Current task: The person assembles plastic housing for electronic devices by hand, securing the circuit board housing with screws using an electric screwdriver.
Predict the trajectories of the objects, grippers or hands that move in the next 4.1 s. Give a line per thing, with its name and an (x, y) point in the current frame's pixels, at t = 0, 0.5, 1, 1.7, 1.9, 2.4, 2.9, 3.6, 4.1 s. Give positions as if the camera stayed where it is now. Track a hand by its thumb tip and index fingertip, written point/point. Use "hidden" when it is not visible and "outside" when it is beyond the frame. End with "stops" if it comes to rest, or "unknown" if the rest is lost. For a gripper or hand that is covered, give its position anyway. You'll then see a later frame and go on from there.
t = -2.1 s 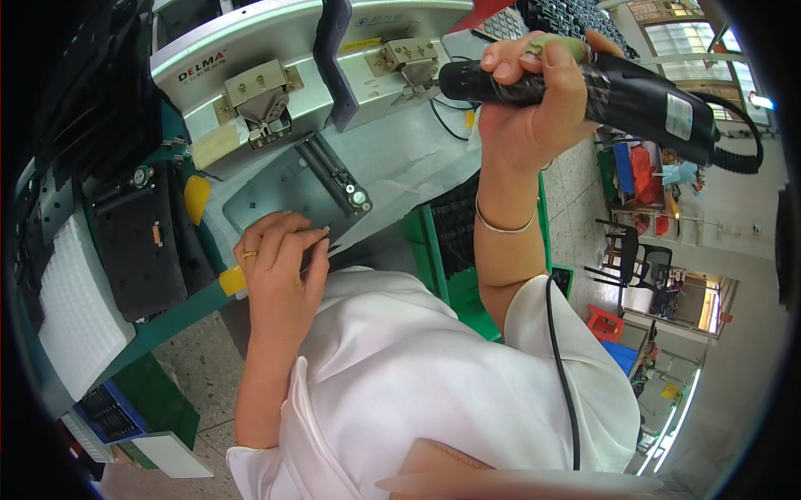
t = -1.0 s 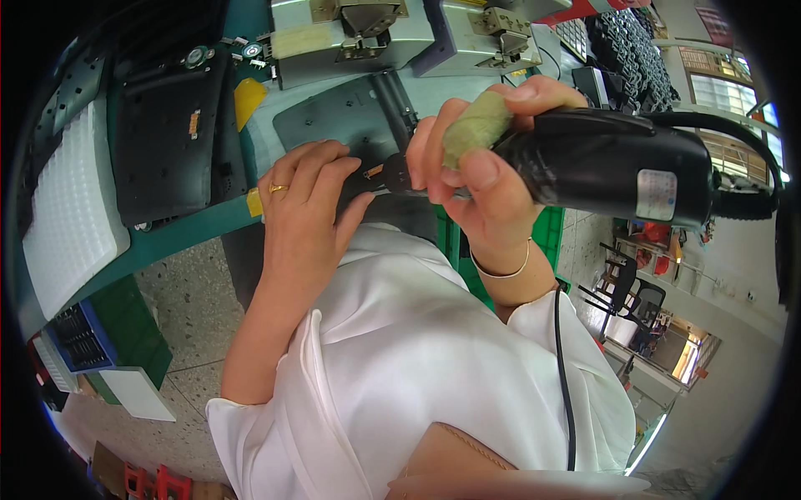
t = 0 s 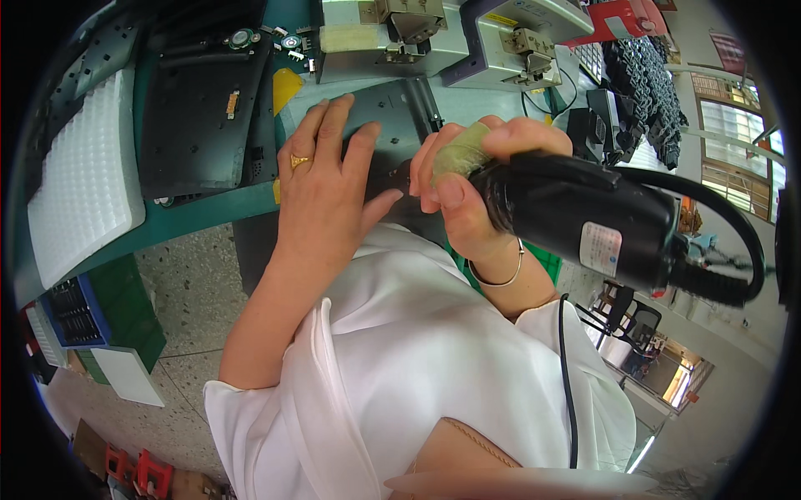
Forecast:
black electric screwdriver: (551, 210) (634, 198) (585, 152) (566, 153) (561, 145) (563, 145) (618, 110) (633, 56) (626, 45)
black plastic housing plate: (373, 137) (389, 188) (152, 145) (207, 134) (206, 134) (189, 109) stops
black plastic housing plate: hidden hidden hidden hidden hidden hidden hidden (38, 222) (384, 199)
left hand: (379, 192)/(376, 131) (388, 256)/(376, 177) (72, 244)/(96, 173) (283, 88)/(228, 31) (281, 74)/(238, 26) unknown
right hand: (425, 188)/(497, 133) (653, 196)/(676, 159) (531, 162)/(561, 85) (506, 153)/(533, 90) (506, 147)/(530, 89) (540, 138)/(555, 90) (617, 95)/(632, 50) (580, 11)/outside outside

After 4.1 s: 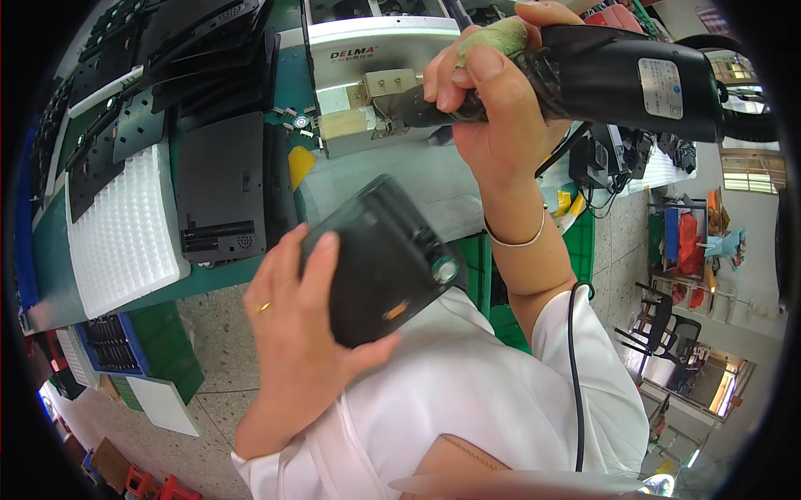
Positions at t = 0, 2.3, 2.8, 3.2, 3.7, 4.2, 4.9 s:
black electric screwdriver: (569, 82) (582, 170) (574, 166) (569, 167) (572, 176) (575, 172) (583, 104)
black plastic housing plate: (379, 262) (381, 194) stops
left hand: (378, 338)/(329, 237) (402, 244)/(431, 223) (404, 247)/(432, 223) (424, 235)/(430, 214) (426, 227)/(429, 220) (426, 229)/(431, 222) (416, 221)/(433, 213)
right hand: (455, 56)/(488, 14) (514, 165)/(545, 106) (501, 161)/(533, 104) (490, 165)/(528, 115) (470, 169)/(503, 126) (512, 166)/(548, 127) (495, 55)/(494, 84)

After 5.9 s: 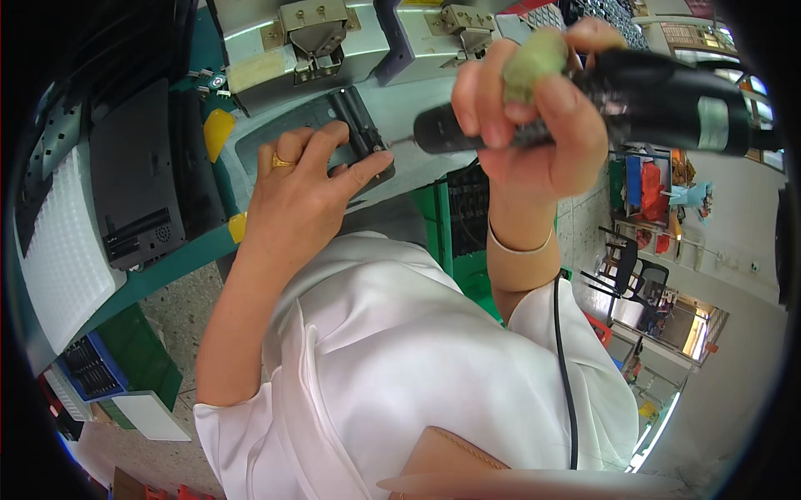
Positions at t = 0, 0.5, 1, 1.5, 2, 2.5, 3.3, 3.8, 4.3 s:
black electric screwdriver: (598, 106) (564, 150) (554, 165) (583, 129) (645, 92) (642, 83) (591, 101) (523, 133) (499, 153)
left hand: (335, 180)/(382, 160) (332, 175)/(382, 161) (333, 175)/(382, 159) (335, 181)/(379, 163) (334, 180)/(379, 160) (333, 181)/(377, 160) (314, 223)/(322, 196) (313, 224)/(334, 196) (324, 220)/(336, 191)
right hand: (564, 91)/(580, 27) (506, 143)/(538, 79) (469, 168)/(520, 110) (537, 121)/(568, 57) (621, 54)/(659, 41) (600, 20)/(630, 14) (578, 77)/(560, 78) (405, 144)/(441, 71) (362, 161)/(408, 106)

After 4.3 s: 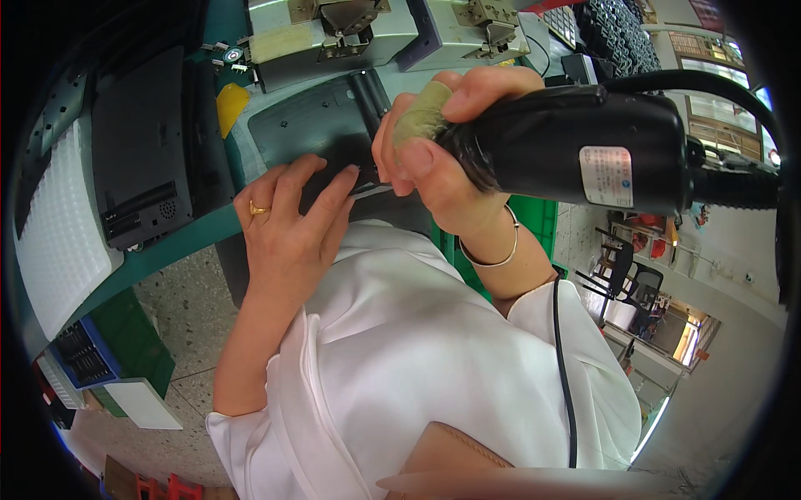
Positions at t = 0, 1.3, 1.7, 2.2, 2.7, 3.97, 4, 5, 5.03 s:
black electric screwdriver: (532, 145) (658, 88) (642, 51) (530, 152) (496, 179) (615, 153) (614, 152) (312, 129) (317, 120)
black plastic housing plate: (323, 137) (342, 130) (337, 137) (323, 138) (321, 139) (290, 220) (235, 237) (118, 159) (120, 161)
left hand: (335, 205)/(351, 175) (341, 191)/(347, 175) (341, 201)/(337, 171) (345, 201)/(336, 167) (345, 200)/(336, 169) (240, 306)/(225, 305) (190, 322)/(159, 329) (109, 146)/(108, 127) (110, 142)/(110, 122)
right hand: (393, 142)/(447, 90) (626, 33)/(656, 25) (619, 11)/outside (431, 149)/(481, 67) (394, 178)/(464, 96) (636, 144)/(645, 115) (633, 144)/(642, 113) (250, 248)/(183, 138) (252, 247)/(186, 136)

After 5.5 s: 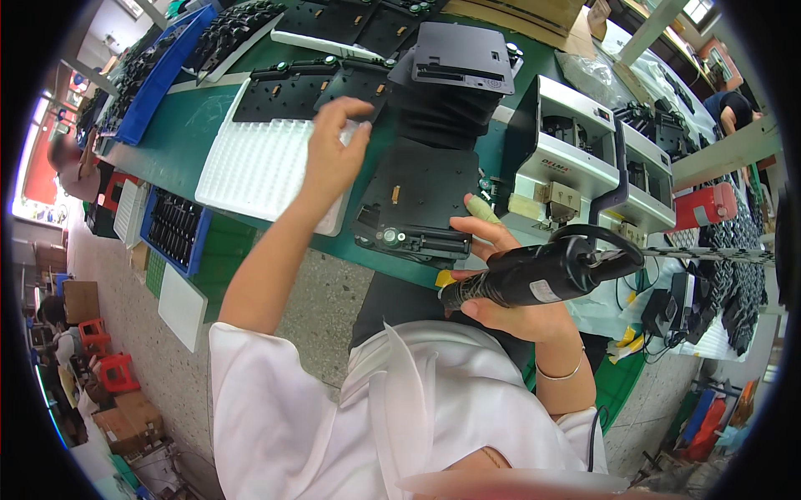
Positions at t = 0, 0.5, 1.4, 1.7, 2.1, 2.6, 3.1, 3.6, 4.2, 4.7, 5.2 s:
black electric screwdriver: (519, 278) (522, 276) (528, 256) (558, 272) (585, 284) (592, 282) (604, 287) (658, 302) (678, 333) (670, 325) (659, 308)
black plastic housing plate: (355, 87) (358, 89) (359, 87) (362, 85) (354, 89) (354, 88) (317, 95) (307, 170) (519, 308) (517, 282) (529, 284)
left hand: (369, 129)/(367, 110) (378, 111)/(337, 69) (381, 107)/(330, 65) (382, 105)/(333, 62) (368, 105)/(323, 63) (339, 96)/(301, 68) (298, 115)/(259, 96) (255, 193)/(240, 148) (471, 295)/(473, 250) (483, 274)/(487, 235) (520, 270)/(494, 226)
right hand: (461, 310)/(458, 225) (465, 309)/(457, 231) (471, 290)/(468, 227) (498, 291)/(505, 229) (530, 294)/(541, 236) (549, 294)/(554, 234) (568, 296)/(574, 242) (623, 299)/(635, 257) (658, 332)/(665, 293) (655, 326)/(662, 289) (651, 303)/(663, 268)

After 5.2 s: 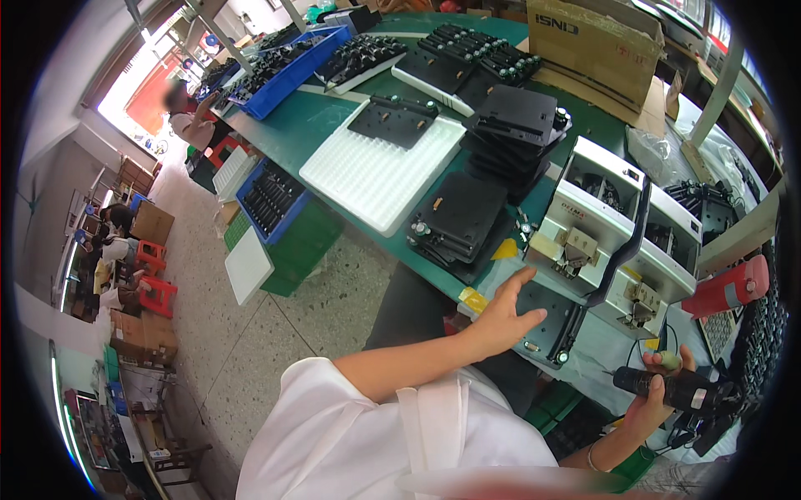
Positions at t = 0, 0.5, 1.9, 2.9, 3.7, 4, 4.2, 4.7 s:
black electric screwdriver: (666, 389) (668, 400) (686, 413) (690, 405) (697, 393) stops
left hand: (540, 313)/(529, 271) (498, 337)/(500, 282) (343, 94)/(341, 92) (347, 99)/(342, 96) (346, 103)/(342, 97) (346, 102)/(342, 96) (346, 101)/(343, 96) (338, 106)/(334, 101)
right hand: (657, 379)/(681, 348) (660, 388)/(669, 377) (684, 393)/(678, 403) (694, 391)/(688, 404) (691, 370)/(683, 385) stops

